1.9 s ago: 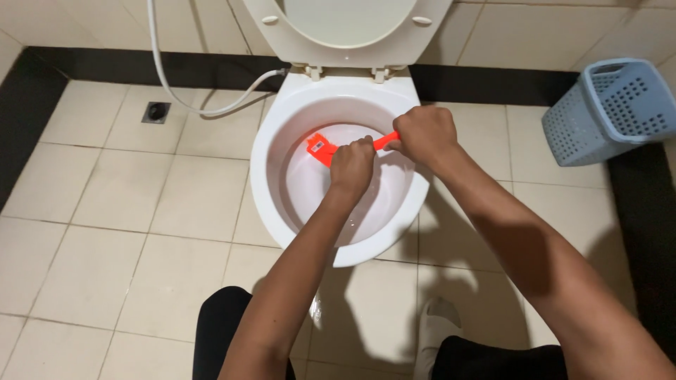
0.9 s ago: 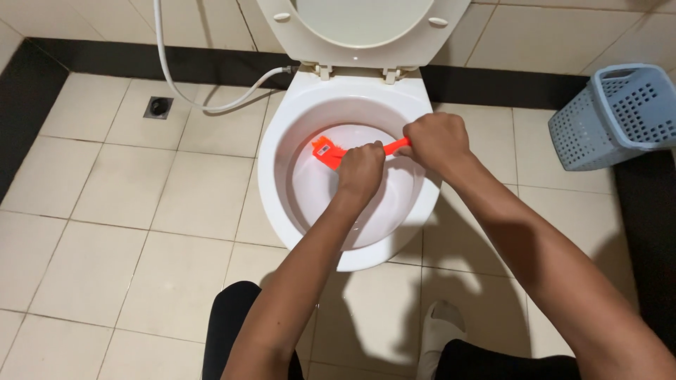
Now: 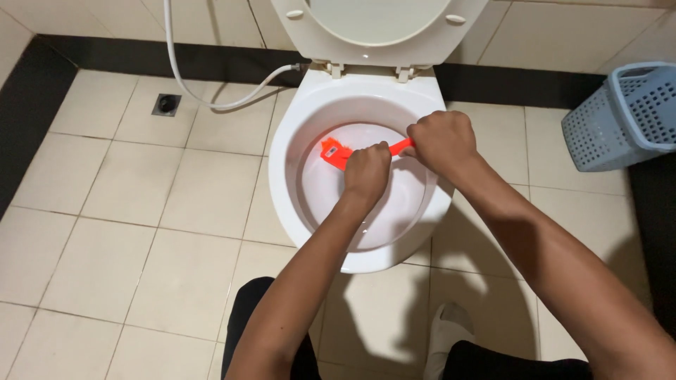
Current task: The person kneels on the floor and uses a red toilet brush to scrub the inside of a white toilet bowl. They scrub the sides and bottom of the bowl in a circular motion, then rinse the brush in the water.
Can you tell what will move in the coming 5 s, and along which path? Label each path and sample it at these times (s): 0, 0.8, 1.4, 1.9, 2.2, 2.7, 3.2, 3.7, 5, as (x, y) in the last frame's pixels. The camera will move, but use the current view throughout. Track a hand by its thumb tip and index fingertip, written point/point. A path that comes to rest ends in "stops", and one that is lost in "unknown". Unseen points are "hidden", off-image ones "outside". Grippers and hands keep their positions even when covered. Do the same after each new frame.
red toilet brush: (389, 150) (404, 140) (409, 147) (398, 145) (392, 151) (417, 143) (392, 149) (421, 143) (393, 153)
left hand: (376, 159)/(378, 158) (391, 147)/(394, 145) (396, 154)/(398, 153) (385, 153)/(388, 153) (378, 160)/(382, 158) (406, 148)/(407, 146) (379, 158)/(383, 157) (409, 147)/(412, 145) (381, 160)/(384, 159)
right hand: (410, 154)/(423, 145) (420, 150)/(440, 136) (425, 156)/(443, 145) (415, 151)/(431, 139) (412, 157)/(425, 146) (433, 155)/(457, 139) (406, 157)/(426, 145) (436, 153)/(460, 138) (412, 158)/(429, 145)

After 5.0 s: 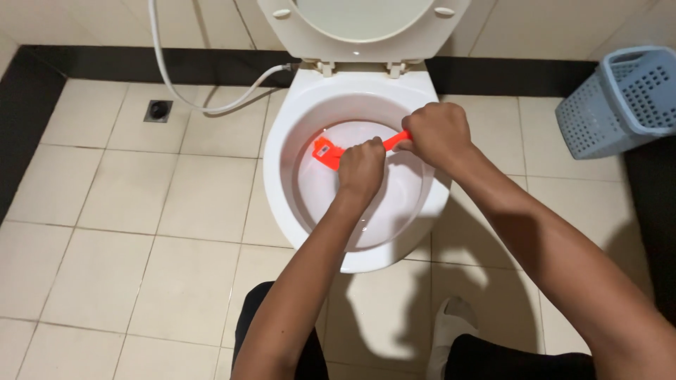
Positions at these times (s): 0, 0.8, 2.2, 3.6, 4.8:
red toilet brush: (382, 146) (415, 133) (378, 139) (422, 148) (436, 156)
left hand: (371, 154)/(375, 152) (402, 138)/(405, 138) (366, 147)/(370, 144) (420, 155)/(421, 146) (437, 163)/(442, 156)
right hand: (402, 151)/(419, 137) (427, 146)/(454, 127) (399, 143)/(415, 129) (446, 157)/(459, 152) (456, 160)/(480, 153)

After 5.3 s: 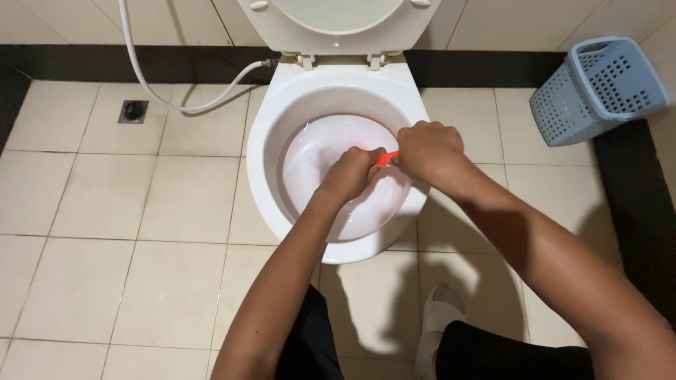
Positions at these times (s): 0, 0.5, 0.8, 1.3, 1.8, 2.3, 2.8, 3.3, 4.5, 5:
red toilet brush: (383, 159) (405, 165) (409, 165) (387, 168) (371, 168) (398, 166) (368, 166) (351, 179) (350, 184) (346, 175)
left hand: (380, 169)/(382, 164) (401, 174)/(404, 169) (407, 174)/(405, 170) (379, 175)/(379, 175) (364, 175)/(363, 174) (391, 174)/(394, 174) (359, 172)/(365, 173) (345, 182)/(354, 186) (344, 188)/(367, 180) (340, 181)/(364, 170)
right hand: (395, 166)/(413, 154) (425, 168)/(442, 155) (425, 165)/(461, 164) (399, 167)/(436, 171) (389, 165)/(423, 172) (414, 163)/(453, 172) (401, 171)/(383, 164) (371, 194)/(377, 201) (370, 196)/(384, 209) (367, 188)/(377, 205)

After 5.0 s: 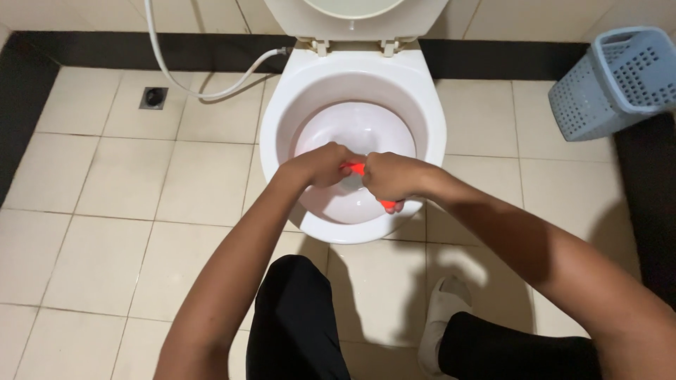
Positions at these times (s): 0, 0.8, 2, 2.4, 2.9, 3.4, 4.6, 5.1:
red toilet brush: (354, 169) (357, 178) (388, 165) (397, 170) (377, 171) (369, 166) (358, 174) (372, 164)
left hand: (348, 174)/(373, 165) (355, 184)/(361, 180) (385, 172)/(380, 176) (396, 177)/(389, 177) (372, 174)/(371, 175) (366, 171)/(376, 158) (364, 184)/(364, 182) (370, 171)/(371, 161)
right hand: (374, 182)/(384, 200) (368, 182)/(368, 192) (409, 168)/(428, 180) (419, 172)/(415, 187) (396, 175)/(397, 189) (391, 173)/(405, 184) (384, 193)/(381, 199) (414, 168)/(417, 186)

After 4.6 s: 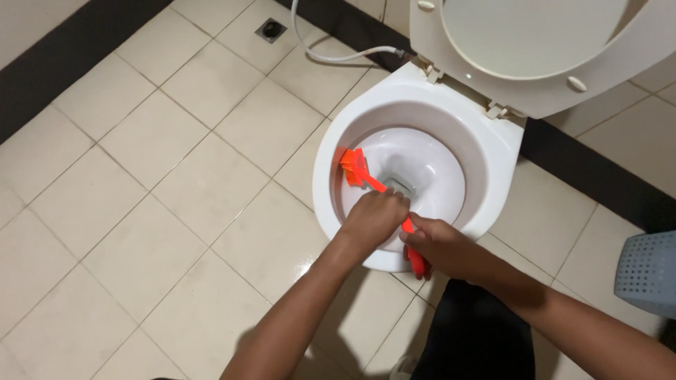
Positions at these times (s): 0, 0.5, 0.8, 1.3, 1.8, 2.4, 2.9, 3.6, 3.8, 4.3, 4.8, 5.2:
red toilet brush: (391, 203) (408, 203) (400, 207) (391, 203) (388, 203) (386, 207) (382, 207) (388, 223) (387, 220) (386, 221) (383, 219) (405, 190)
left hand: (391, 215)/(392, 213) (403, 208)/(409, 200) (393, 211)/(396, 209) (382, 204)/(389, 202) (377, 206)/(382, 207) (369, 216)/(385, 212) (371, 217)/(379, 215) (388, 229)/(394, 220) (386, 231)/(393, 220) (386, 229)/(393, 215) (383, 229)/(389, 218) (403, 204)/(408, 180)
right hand: (403, 234)/(397, 237) (443, 230)/(436, 247) (433, 234)/(421, 248) (409, 231)/(401, 244) (406, 232)/(405, 247) (407, 241)/(399, 248) (401, 240)/(400, 252) (410, 259)/(395, 256) (409, 256)/(393, 250) (411, 249)/(402, 264) (402, 252)/(389, 254) (436, 226)/(418, 194)

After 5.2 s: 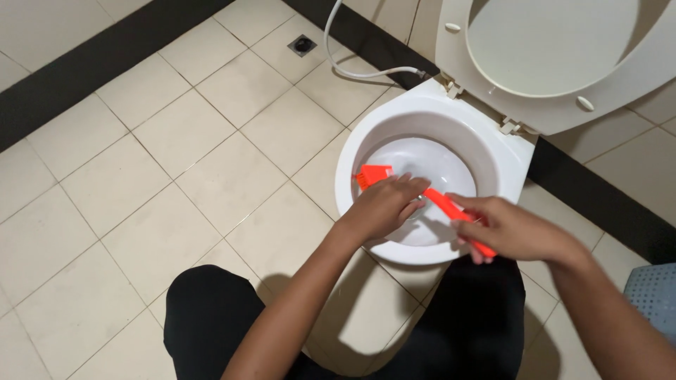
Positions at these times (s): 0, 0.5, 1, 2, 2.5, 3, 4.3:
red toilet brush: (426, 192) (435, 164) (430, 159) (424, 167) (411, 203) (388, 201) (409, 199)
left hand: (422, 205)/(428, 184) (443, 179)/(449, 155) (435, 172)/(442, 153) (424, 185)/(435, 169) (418, 218)/(422, 205) (397, 219)/(393, 215) (404, 205)/(407, 196)
right hand: (453, 225)/(436, 198) (485, 207)/(471, 173) (460, 197)/(458, 170) (451, 211)/(457, 185) (435, 247)/(425, 250) (407, 241)/(401, 244) (420, 212)/(422, 216)

